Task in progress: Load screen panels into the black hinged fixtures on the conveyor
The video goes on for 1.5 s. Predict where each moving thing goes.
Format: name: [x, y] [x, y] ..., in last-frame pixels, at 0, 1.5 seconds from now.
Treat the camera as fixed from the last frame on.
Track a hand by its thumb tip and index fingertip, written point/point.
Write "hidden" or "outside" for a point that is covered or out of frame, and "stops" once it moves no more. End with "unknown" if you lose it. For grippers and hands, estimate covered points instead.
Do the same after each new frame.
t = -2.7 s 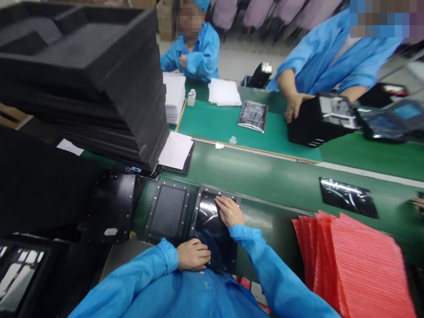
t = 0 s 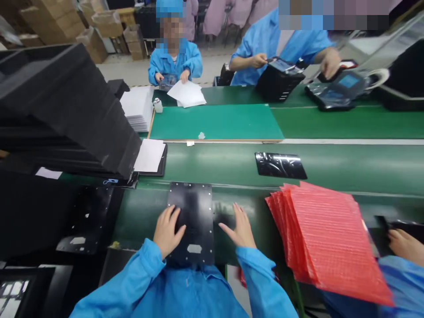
left hand: [182, 224]/[180, 209] [163, 232]/[162, 206]
right hand: [218, 222]/[227, 207] [205, 250]/[200, 230]

